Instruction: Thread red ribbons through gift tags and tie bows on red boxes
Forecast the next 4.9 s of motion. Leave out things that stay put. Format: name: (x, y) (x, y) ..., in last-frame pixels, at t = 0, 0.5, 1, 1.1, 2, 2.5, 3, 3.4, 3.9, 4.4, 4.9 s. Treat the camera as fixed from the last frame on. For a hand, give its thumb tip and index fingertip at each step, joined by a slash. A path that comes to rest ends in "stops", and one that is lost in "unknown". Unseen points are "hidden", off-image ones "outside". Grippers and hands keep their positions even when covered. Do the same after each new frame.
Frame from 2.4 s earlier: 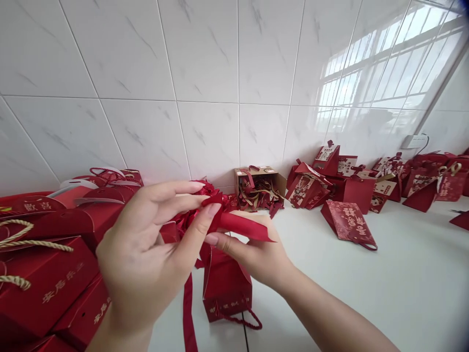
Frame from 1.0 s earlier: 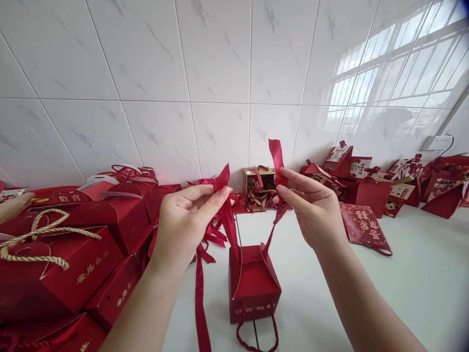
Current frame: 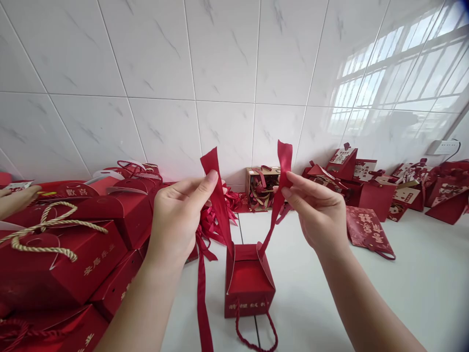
red satin bow ribbon: (221, 210) (219, 209) (230, 209) (239, 210) (259, 212) (250, 211) (256, 243) (252, 256) (252, 263) (246, 267) (247, 266)
left hand: (218, 177)/(214, 180) (205, 170)/(206, 177) (231, 179)/(235, 194) (246, 187)/(248, 207) (255, 213)/(258, 224) (249, 208)/(246, 229) unknown
right hand: (282, 193)/(288, 175) (306, 174)/(317, 157) (292, 180)/(290, 179) (278, 188)/(278, 184) (266, 203)/(256, 209) (262, 209)/(248, 206) (316, 236)/(322, 250) (330, 259)/(326, 262) (255, 264)/(249, 236) (254, 268)/(247, 244) (257, 258)/(269, 263)

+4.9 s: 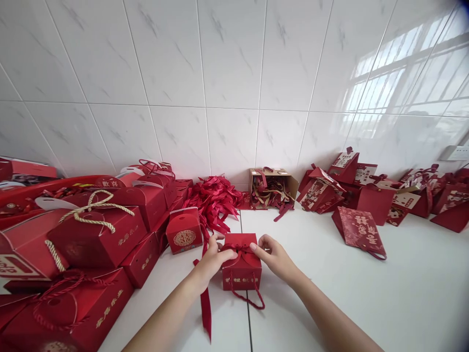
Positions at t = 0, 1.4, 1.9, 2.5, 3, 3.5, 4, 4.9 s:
small red gift box with rope handle: (241, 263) (250, 271) stops
red satin bow ribbon: (242, 250) (248, 249) (259, 236) (253, 237) (250, 243) (249, 241) (250, 240) (247, 249)
left hand: (237, 249)/(227, 238) (230, 244)/(222, 252) (253, 238)/(253, 224) (248, 236)/(244, 239) (242, 248)/(228, 261) (261, 223)/(249, 239) (247, 239)/(244, 242) (240, 248)/(244, 251)
right hand: (250, 244)/(261, 250) (271, 235)/(278, 253) (273, 235)/(270, 249) (256, 237)/(253, 244) (254, 242)/(253, 250) (247, 252)/(246, 254) (253, 240)/(263, 255) (253, 250)/(247, 251)

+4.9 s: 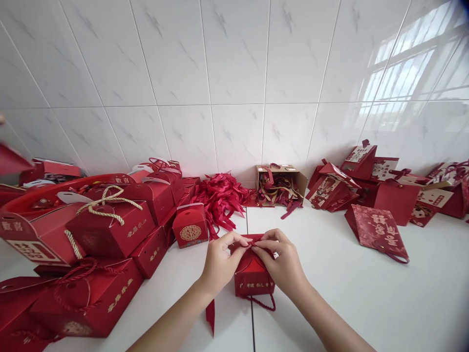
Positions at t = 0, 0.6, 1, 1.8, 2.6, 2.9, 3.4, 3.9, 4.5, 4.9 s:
small red gift box with rope handle: (254, 271) (253, 272) (247, 288) (243, 288) (242, 287) (242, 287) (242, 286) (241, 286) (244, 283) (244, 283)
red satin bow ribbon: (250, 244) (251, 244) (254, 258) (249, 265) (249, 265) (249, 265) (251, 264) (251, 267) (254, 263) (257, 260)
left hand: (243, 244)/(246, 246) (251, 250)/(249, 247) (241, 255)/(248, 254) (240, 258)/(246, 261) (232, 258)/(242, 258) (236, 263)/(241, 262) (239, 254)/(249, 259) (239, 270)/(240, 267) (252, 254)/(240, 263) (255, 254)/(237, 263)
right hand: (255, 245)/(249, 247) (250, 244)/(246, 253) (261, 263)/(258, 260) (261, 262)/(246, 263) (264, 270)/(243, 281) (261, 273)/(242, 281) (260, 275)/(244, 283) (261, 275)/(245, 284) (266, 258)/(260, 261) (268, 253)/(265, 258)

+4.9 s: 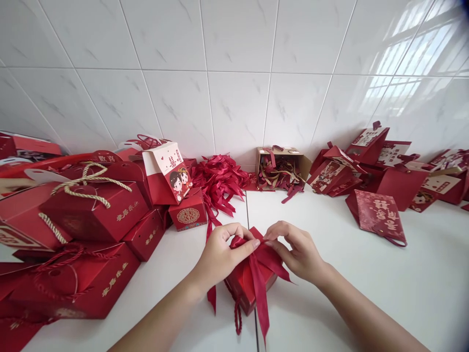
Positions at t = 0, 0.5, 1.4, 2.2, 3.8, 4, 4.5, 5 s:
small red gift box with rope handle: (251, 276) (251, 276) (251, 276) (251, 276) (251, 276) (246, 271) (269, 287) hidden
red satin bow ribbon: (260, 246) (258, 250) (262, 248) (258, 247) (251, 244) (249, 246) (263, 253) hidden
left hand: (258, 240)/(238, 249) (260, 248)/(252, 256) (261, 246)/(244, 254) (256, 249)/(231, 250) (245, 229)/(234, 244) (240, 217)/(245, 229) (244, 220)/(250, 230) (254, 231)/(256, 241)
right hand: (272, 239)/(270, 244) (282, 230)/(286, 238) (270, 230)/(271, 241) (278, 227)/(293, 247) (271, 233)/(272, 243) (280, 253)/(262, 222) unknown

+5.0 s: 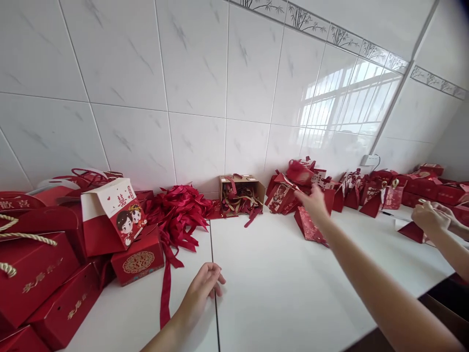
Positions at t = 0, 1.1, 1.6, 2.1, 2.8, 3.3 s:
long red ribbon strip: (166, 284) (209, 312) (208, 319) (229, 254) (267, 244) hidden
left hand: (218, 266)/(221, 277) (214, 292)/(206, 300) (223, 287)/(221, 282) (201, 258)/(205, 264) (168, 242)/(170, 246) (115, 207)/(83, 190)

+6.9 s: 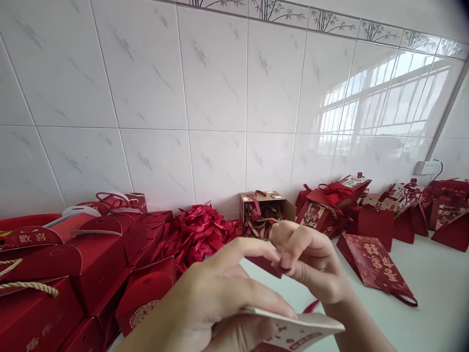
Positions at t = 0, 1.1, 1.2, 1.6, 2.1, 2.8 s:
red and white cartoon couple gift box: (282, 323) (255, 252) (256, 255) (266, 266) (267, 271) (267, 270)
left hand: (282, 319)/(307, 324) (252, 241)/(265, 219) (251, 242)/(264, 221) (276, 245)/(245, 232) (269, 242)/(240, 230) (265, 241)/(248, 230)
right hand: (283, 269)/(285, 274) (273, 233)/(268, 233) (278, 231)/(285, 225) (271, 235)/(284, 238) (262, 237)/(277, 245) (267, 234)/(279, 241)

